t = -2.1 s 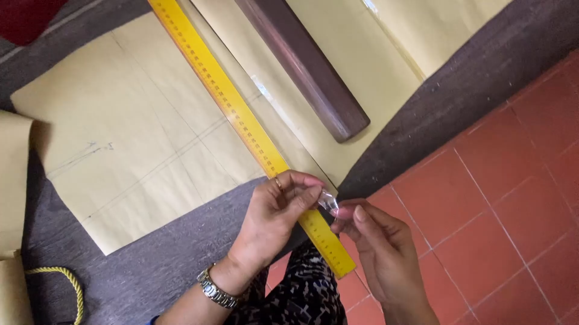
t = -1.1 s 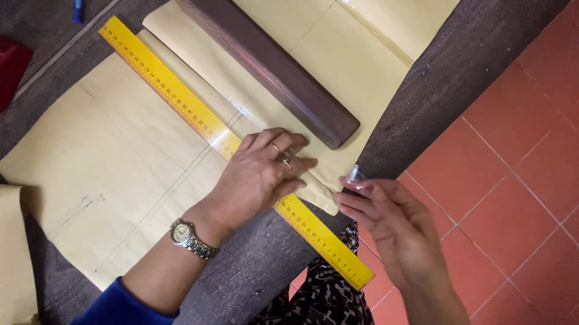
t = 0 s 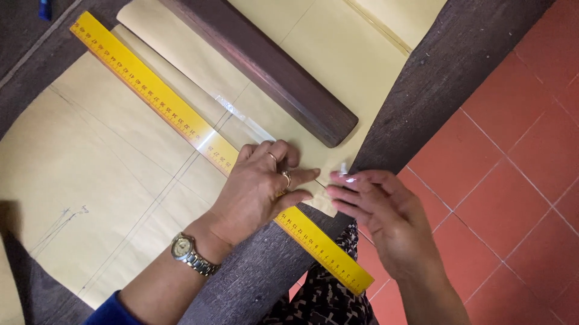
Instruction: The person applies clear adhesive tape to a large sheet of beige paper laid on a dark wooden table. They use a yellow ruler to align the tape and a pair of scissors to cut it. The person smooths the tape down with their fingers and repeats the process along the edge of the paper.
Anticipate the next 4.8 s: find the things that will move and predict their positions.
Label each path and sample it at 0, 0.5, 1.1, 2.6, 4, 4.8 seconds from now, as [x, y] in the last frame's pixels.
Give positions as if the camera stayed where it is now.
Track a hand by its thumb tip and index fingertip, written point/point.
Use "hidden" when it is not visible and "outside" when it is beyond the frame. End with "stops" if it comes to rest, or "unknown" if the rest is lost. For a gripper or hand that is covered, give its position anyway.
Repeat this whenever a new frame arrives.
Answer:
strip of clear tape: [345, 173] [342, 186] [346, 184] [320, 185] [308, 178] [344, 203]
left hand: [312, 202]/[317, 176] [315, 196]/[320, 176] [320, 195]/[327, 186] [315, 186]/[315, 181] [300, 175]/[304, 162] [303, 193]/[302, 161]
right hand: [360, 181]/[350, 184] [356, 195]/[349, 196] [364, 189]/[356, 192] [344, 185]/[326, 190] [338, 185]/[312, 184] [369, 215]/[350, 220]

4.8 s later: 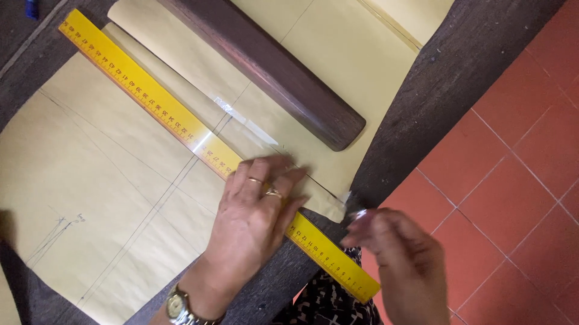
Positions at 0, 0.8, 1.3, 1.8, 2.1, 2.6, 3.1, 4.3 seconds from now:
strip of clear tape: [351, 206] [352, 185] [350, 186] [352, 185] [359, 183] [362, 172] [363, 176] [351, 179]
left hand: [309, 197]/[308, 164] [315, 191]/[317, 167] [299, 217]/[305, 165] [307, 232]/[317, 175] [306, 221]/[317, 181] [304, 215]/[316, 185] [290, 210]/[333, 187] [358, 186]/[332, 174]
right hand: [377, 219]/[358, 223] [365, 207]/[351, 199] [365, 207]/[351, 201] [367, 202]/[352, 197] [373, 196]/[362, 197] [383, 180]/[364, 185] [384, 185]/[363, 188] [381, 187]/[359, 192]

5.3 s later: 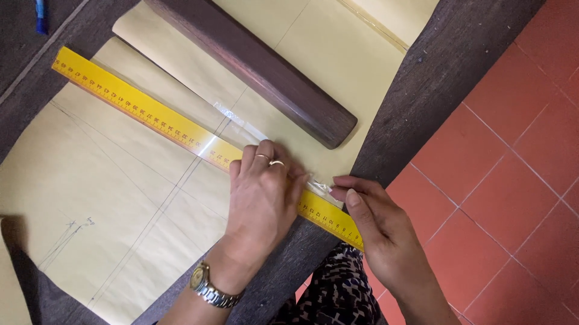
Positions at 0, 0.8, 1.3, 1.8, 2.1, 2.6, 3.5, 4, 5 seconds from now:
left hand: [308, 178]/[294, 179] [305, 180]/[294, 180] [305, 180]/[294, 178] [305, 178]/[293, 179] [307, 179]/[294, 180] [308, 179]/[295, 180] [309, 176]/[309, 176] [314, 197]/[319, 182] [314, 190]/[319, 178]
right hand: [352, 197]/[328, 191] [350, 191]/[327, 193] [351, 188]/[327, 196] [350, 189]/[327, 196] [350, 189]/[326, 198] [349, 187]/[326, 197] [351, 186]/[328, 196] [351, 184]/[328, 195] [349, 168]/[329, 190]

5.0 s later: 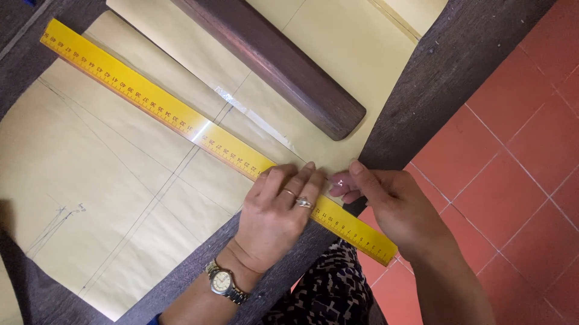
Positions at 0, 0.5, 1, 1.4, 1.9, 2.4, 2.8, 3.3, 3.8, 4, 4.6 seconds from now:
left hand: [316, 183]/[321, 171] [319, 180]/[321, 179] [313, 176]/[322, 173] [315, 175]/[320, 173] [319, 172]/[319, 174] [327, 174]/[320, 173] [324, 172]/[323, 173] [327, 175]/[322, 171] [328, 172]/[322, 169] [321, 169]/[319, 165] [323, 170]/[320, 165]
right hand: [353, 162]/[330, 184] [357, 166]/[329, 182] [362, 183]/[338, 189] [353, 211]/[336, 190] [352, 215]/[335, 197] [353, 216]/[335, 193] [350, 211]/[339, 183] [349, 211]/[333, 190] stops

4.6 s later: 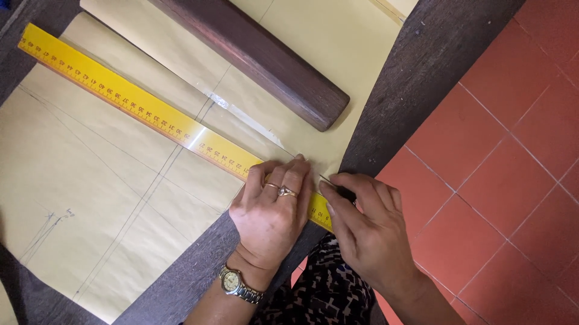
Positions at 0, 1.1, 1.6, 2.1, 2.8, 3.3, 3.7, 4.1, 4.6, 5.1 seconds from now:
left hand: [308, 165]/[305, 160] [315, 167]/[309, 167] [318, 170]/[309, 169] [317, 192]/[316, 171] [318, 223]/[334, 180] [306, 211]/[309, 168] [274, 211]/[260, 166] outside outside outside
right hand: [336, 204]/[321, 186] [333, 208]/[319, 189] [334, 208]/[321, 192] [333, 208]/[318, 191] [340, 218]/[328, 205] [329, 217]/[313, 190] [300, 197]/[291, 191] outside outside outside

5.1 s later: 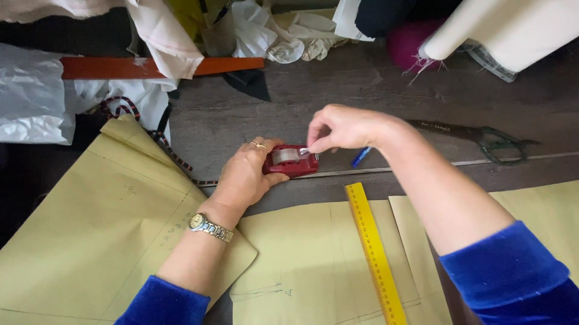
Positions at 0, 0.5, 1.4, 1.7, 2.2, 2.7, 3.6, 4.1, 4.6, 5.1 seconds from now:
short strip of clear tape: [304, 152] [319, 154] outside outside outside outside outside outside outside outside
red tape dispenser: [291, 161] [294, 161] [318, 232] hidden hidden hidden hidden hidden hidden hidden
left hand: [286, 178]/[283, 142] [286, 182]/[283, 144] outside outside outside outside outside outside outside outside
right hand: [312, 151]/[312, 148] [325, 159]/[319, 138] outside outside outside outside outside outside outside outside

